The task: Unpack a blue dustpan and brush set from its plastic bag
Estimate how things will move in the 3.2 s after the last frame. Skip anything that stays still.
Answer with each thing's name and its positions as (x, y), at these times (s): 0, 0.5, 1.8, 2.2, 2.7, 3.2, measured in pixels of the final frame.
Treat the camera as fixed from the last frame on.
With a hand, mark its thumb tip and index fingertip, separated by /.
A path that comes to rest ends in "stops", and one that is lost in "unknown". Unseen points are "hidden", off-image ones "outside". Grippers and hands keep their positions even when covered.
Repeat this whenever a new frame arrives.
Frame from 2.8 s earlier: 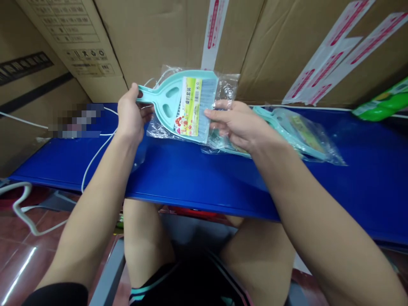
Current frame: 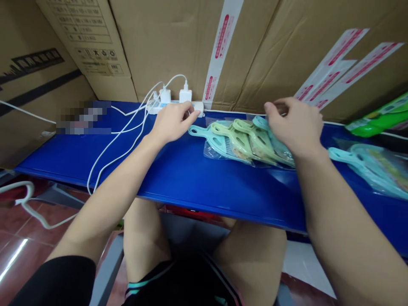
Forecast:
blue hand brush: (218, 142) (218, 142) (219, 144) (219, 142) (212, 142) (200, 136)
blue dustpan: (222, 146) (222, 146) (223, 148) (223, 146) (217, 147) (205, 138)
clear plastic bag: (220, 150) (220, 150) (221, 152) (221, 150) (215, 149) (204, 141)
bagged blue dustpan and brush set: hidden (274, 139) (271, 140) (271, 140) (294, 147) (294, 147)
left hand: (195, 112)/(190, 119) (203, 136)/(196, 130) (201, 134)/(193, 139) (201, 136)/(192, 139) (200, 135)/(191, 136) (182, 124)/(173, 131)

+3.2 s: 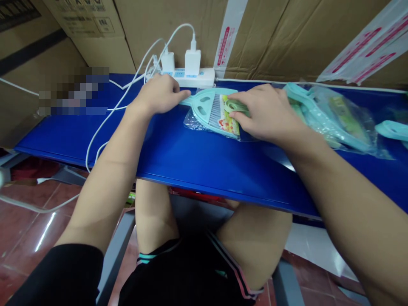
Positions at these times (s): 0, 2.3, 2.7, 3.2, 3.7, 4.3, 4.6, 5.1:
blue hand brush: (207, 109) (186, 76) (185, 78) (185, 79) (199, 55) (202, 59) (219, 52) (248, 13)
blue dustpan: (214, 111) (199, 70) (197, 75) (197, 75) (214, 55) (216, 55) (234, 46) (251, 33)
clear plastic bag: (212, 116) (207, 73) (203, 81) (203, 81) (220, 60) (216, 57) (188, 45) (186, 88)
yellow-green paper label: (229, 116) (217, 82) (214, 89) (213, 89) (227, 71) (230, 68) (253, 56) (290, 18)
left hand: (186, 95)/(175, 105) (158, 52)/(148, 71) (157, 54)/(154, 72) (157, 53)/(152, 70) (168, 32)/(178, 53) (180, 61)/(179, 54) (155, 54)/(151, 38) (161, 81)/(166, 72)
right hand: (231, 116)/(224, 101) (225, 82)/(214, 82) (222, 80)/(221, 81) (215, 82)/(214, 80) (220, 72)/(224, 69) (227, 71)/(230, 59) (248, 60)/(247, 44) (275, 40)/(273, 27)

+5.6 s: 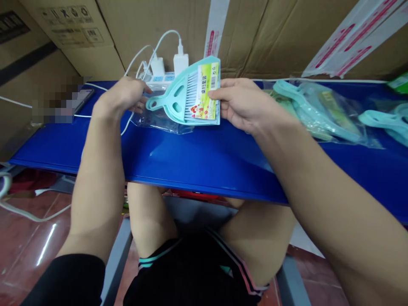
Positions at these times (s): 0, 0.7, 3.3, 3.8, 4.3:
blue hand brush: (182, 99) (185, 71) (178, 62) (184, 67) (190, 72)
blue dustpan: (193, 95) (196, 71) (185, 59) (194, 63) (202, 66)
yellow-green paper label: (206, 92) (215, 75) (222, 154) stops
left hand: (144, 94)/(150, 95) (146, 48)/(151, 62) (138, 60)/(143, 56) unknown
right hand: (203, 97)/(200, 85) (210, 80)/(205, 72) unknown

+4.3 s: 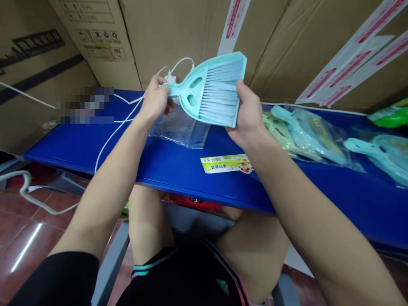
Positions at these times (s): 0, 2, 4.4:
blue hand brush: (201, 92) hidden (220, 63)
blue dustpan: (212, 88) (195, 119) (190, 133)
right hand: (233, 79)/(208, 86) (203, 114)/(200, 111) (166, 224)/(167, 223)

